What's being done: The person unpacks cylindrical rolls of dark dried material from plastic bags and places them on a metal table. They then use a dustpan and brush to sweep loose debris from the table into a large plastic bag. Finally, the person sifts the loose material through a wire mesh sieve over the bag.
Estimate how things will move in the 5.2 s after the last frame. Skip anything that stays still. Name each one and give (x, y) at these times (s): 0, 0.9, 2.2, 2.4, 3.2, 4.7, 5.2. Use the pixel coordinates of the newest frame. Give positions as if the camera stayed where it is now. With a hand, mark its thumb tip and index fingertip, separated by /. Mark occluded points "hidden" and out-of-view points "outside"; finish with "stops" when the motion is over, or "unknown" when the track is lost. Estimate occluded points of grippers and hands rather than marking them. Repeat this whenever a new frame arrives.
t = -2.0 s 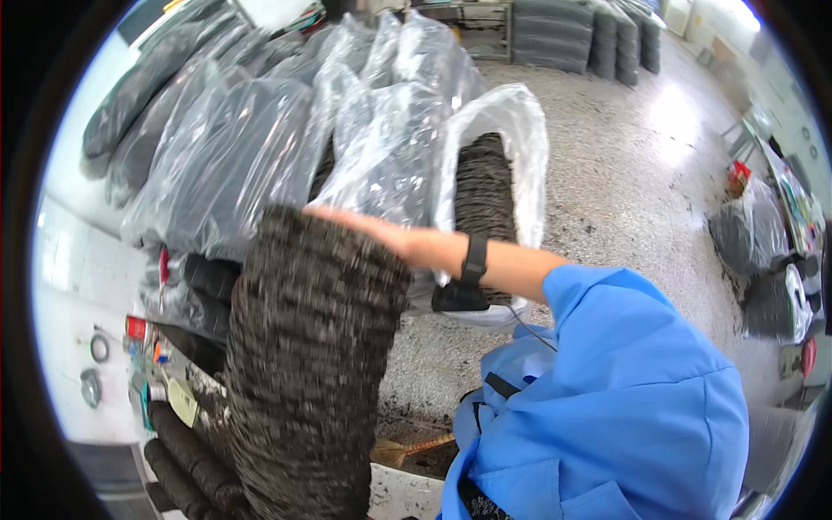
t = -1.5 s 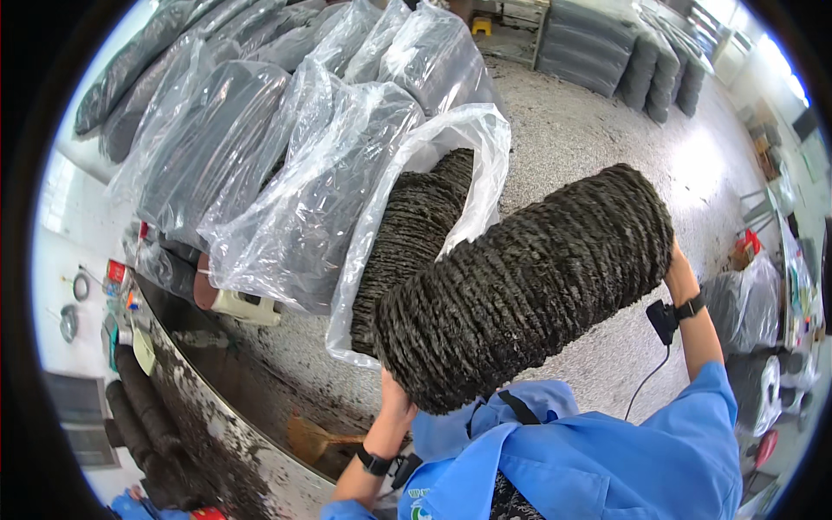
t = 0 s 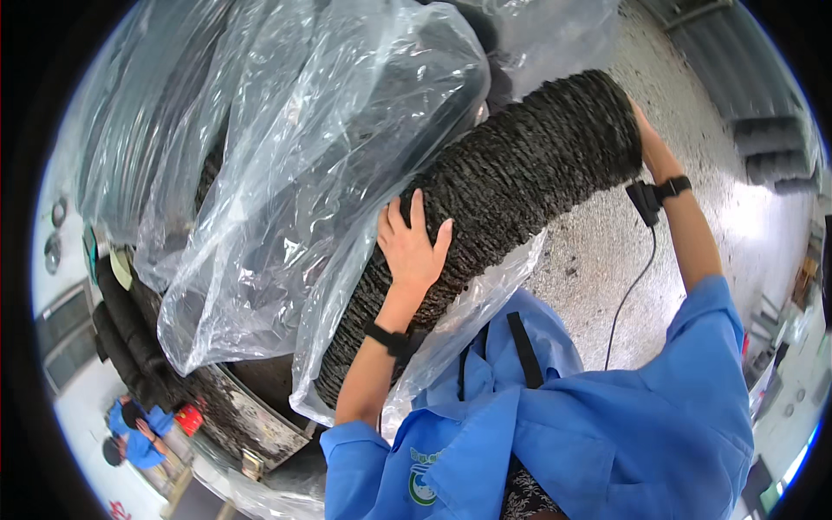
long cylindrical stack of dried seaweed discs: (514, 175) (450, 195) (459, 172) (467, 173) (477, 205) (486, 230) (455, 237)
clear plastic bag of seaweed stacks: (403, 325) (403, 325) (492, 277) (494, 277) (508, 178) (460, 224) (427, 209)
left hand: (447, 227)/(419, 196) (615, 90)/(594, 78) (575, 158)/(572, 141) (599, 159)/(587, 122) (581, 183)/(553, 148) (544, 218)/(558, 191) (568, 173)/(548, 174)
right hand: (618, 92)/(597, 92) (507, 80)/(497, 77) (550, 121)/(528, 113) (551, 131)/(530, 126) (533, 91)/(529, 98) (590, 154)/(609, 133) (553, 85)/(550, 68)

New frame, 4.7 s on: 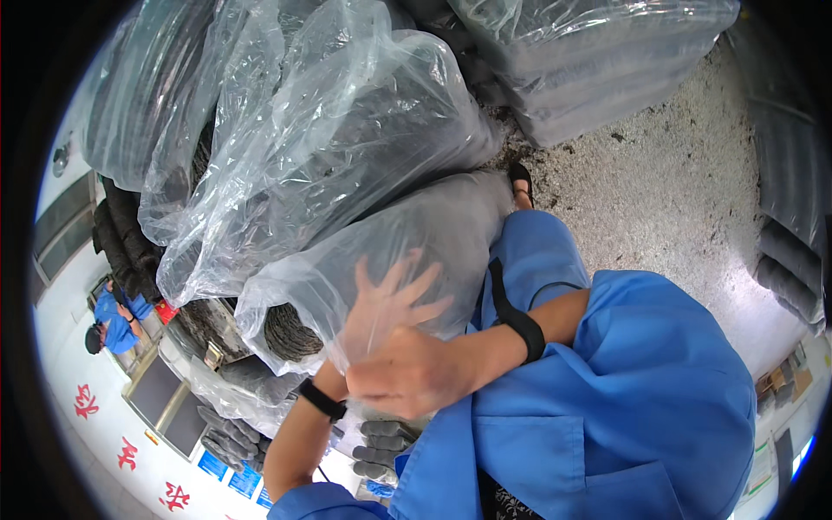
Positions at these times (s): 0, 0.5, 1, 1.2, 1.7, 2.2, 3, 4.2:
long cylindrical stack of dried seaweed discs: (390, 292) (375, 278) (336, 273) (336, 273) (336, 273) (336, 273) (336, 273) hidden
clear plastic bag of seaweed stacks: (383, 266) (296, 344) (326, 334) (301, 335) (293, 369) (296, 384) (334, 279) (383, 286)
clear plastic bag of seaweed stacks: (331, 169) (331, 169) (331, 169) (331, 169) (331, 169) (331, 169) (279, 167) (315, 175)
left hand: (427, 313)/(452, 292) (474, 277)/(469, 255) (276, 360)/(254, 362) (273, 326)/(248, 336) (268, 356)/(272, 347) (267, 364)/(273, 356) (237, 277)/(232, 277) (342, 292)/(324, 279)
right hand: (362, 392)/(374, 393) (409, 284)/(406, 275) (367, 221)/(352, 222) (248, 379)/(233, 381) (323, 371)/(293, 356) (335, 356)/(313, 346) (331, 163)/(307, 141) (425, 225)/(404, 190)

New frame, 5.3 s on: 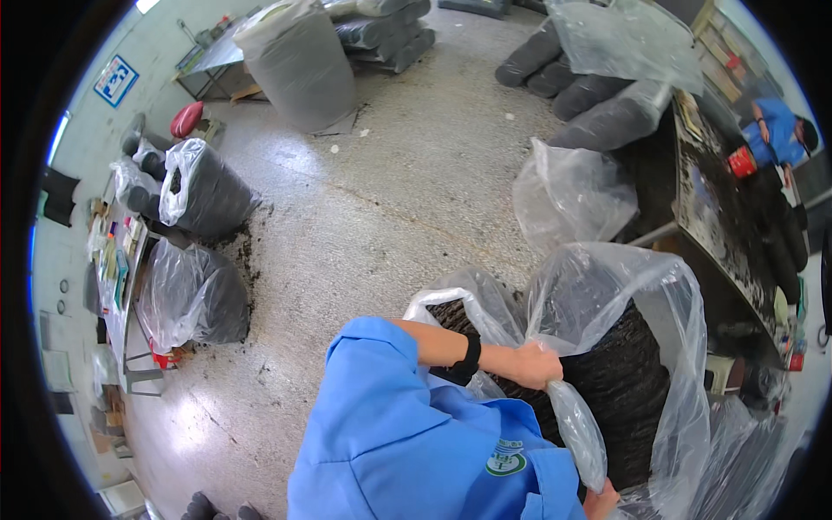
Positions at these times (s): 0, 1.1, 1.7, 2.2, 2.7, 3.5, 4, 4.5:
clear plastic bag of seaweed stacks: (471, 331) (315, 144) (285, 94) (314, 76) (323, 95) stops
clear plastic bag of seaweed stacks: (618, 364) (299, 57) (269, 51) (285, 33) (285, 33) hidden hidden hidden
left hand: (545, 387)/(548, 381) (266, 102)/(265, 103) (243, 81)/(246, 79) (270, 81)/(272, 64) (292, 60)/(297, 45) (482, 152)/(494, 157) (661, 261)/(665, 269) (719, 275)/(719, 276)
right hand: (590, 482)/(601, 477) (350, 74)/(354, 71) (296, 43)/(294, 39) (312, 68)/(313, 64) (320, 233)/(326, 241) (469, 287)/(470, 291) (589, 357)/(586, 361) (714, 340)/(713, 340)

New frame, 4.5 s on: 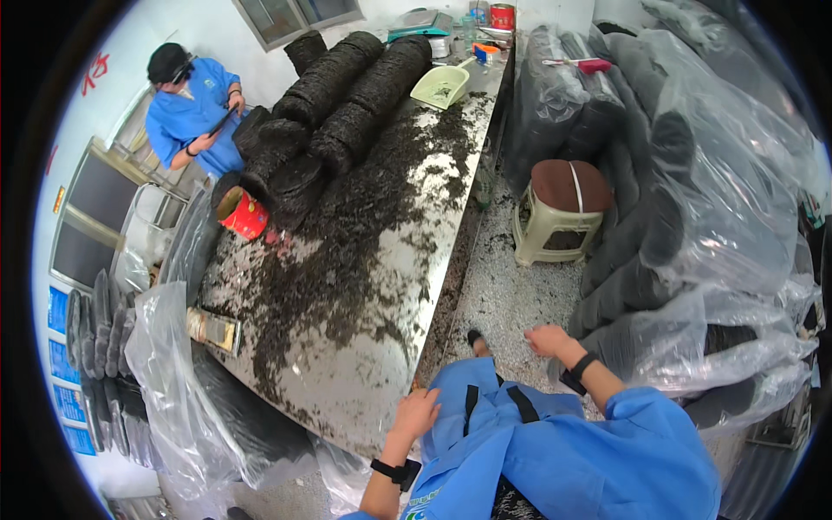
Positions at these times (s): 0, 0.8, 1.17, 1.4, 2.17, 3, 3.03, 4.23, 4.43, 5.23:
pale green plastic dustpan: (441, 86) (437, 83) (455, 96) (488, 79) (404, 129) (319, 243) (313, 243) (349, 248) (327, 215) (299, 205)
pile of loose dark seaweed scraps: (335, 247) (335, 247) (335, 247) (335, 247) (367, 237) (322, 317) (318, 323) (307, 316) (302, 307) (302, 307)
left hand: (439, 407)/(437, 393) (457, 178)/(458, 165) (503, 149)/(506, 137) (507, 148)/(508, 138) (438, 169)/(433, 159) (379, 290)/(373, 280) (376, 289)/(369, 279) (329, 331)/(307, 316) (275, 286)/(253, 281) (277, 192)/(285, 199)
right hand: (532, 345)/(531, 338) (457, 77)/(458, 66) (470, 82)/(473, 76) (508, 63)/(510, 58) (422, 113)/(429, 108) (335, 228)/(333, 212) (330, 226)/(326, 209) (371, 229)/(364, 213) (356, 201)/(353, 184) (347, 158)/(334, 172)

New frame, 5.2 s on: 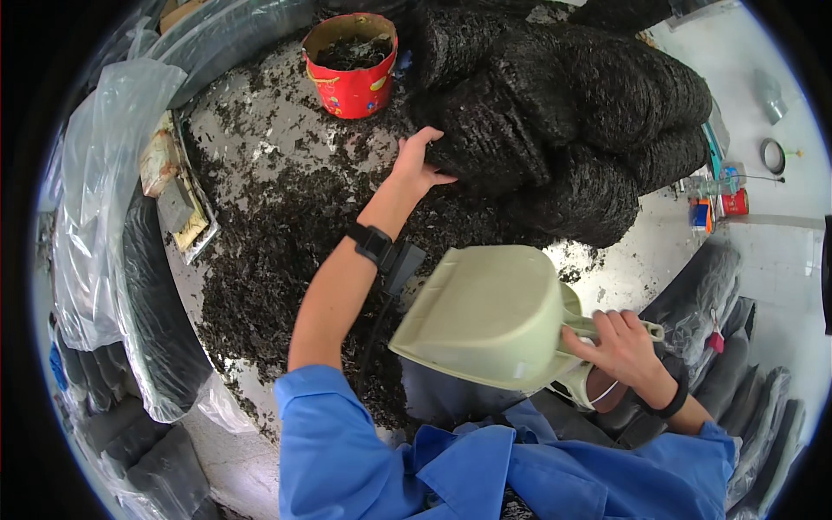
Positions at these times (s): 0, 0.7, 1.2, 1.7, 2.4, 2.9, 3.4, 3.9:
pale green plastic dustpan: (484, 316) (436, 245) (555, 256) (412, 209) (190, 111) (224, 201) (323, 311) (575, 295)
pile of loose dark seaweed scraps: (306, 279) (319, 289) (359, 293) (325, 322) (354, 309) (362, 314) (379, 323) (372, 301)
short leaning stack of seaweed discs: (481, 136) (526, 129) (502, 124) (460, 157) stops
left hand: (438, 129)/(430, 132) (488, 88)/(482, 100) (472, 161)/(470, 152) (306, 223)/(299, 208) (209, 332)/(197, 326) (225, 298)/(214, 284) (386, 429)/(349, 414) (342, 398)/(321, 395)
right hand: (596, 339)/(567, 329) (467, 289)/(458, 264) (560, 324)/(563, 295) (437, 269)/(436, 263) (230, 112)/(220, 101) (260, 198)/(241, 190) (437, 300)/(396, 290) (632, 304)/(639, 295)

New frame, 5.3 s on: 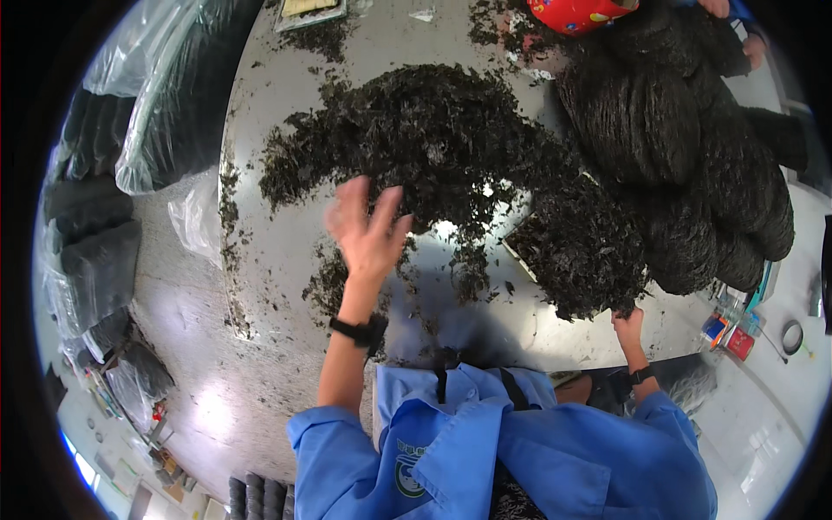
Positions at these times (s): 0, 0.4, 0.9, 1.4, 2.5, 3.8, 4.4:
pale green plastic dustpan: (572, 250) (547, 239) (504, 202) (504, 219) (268, 322) (126, 406) (111, 396)
pile of loose dark seaweed scraps: (481, 175) (479, 167) (483, 170) (498, 206) (263, 318) (125, 406) (110, 395)
left hand: (398, 213)/(380, 186) (321, 109)/(322, 90) (451, 124)/(445, 108) (469, 141)/(460, 126) (186, 313)/(188, 286) (122, 415)/(122, 408) (110, 400)/(109, 395)
right hand: (614, 313)/(613, 311) (603, 280)/(606, 273) (561, 247)/(569, 243) (557, 261)/(562, 246) (352, 314)/(352, 295) (117, 392)/(117, 389) (103, 388)/(103, 386)

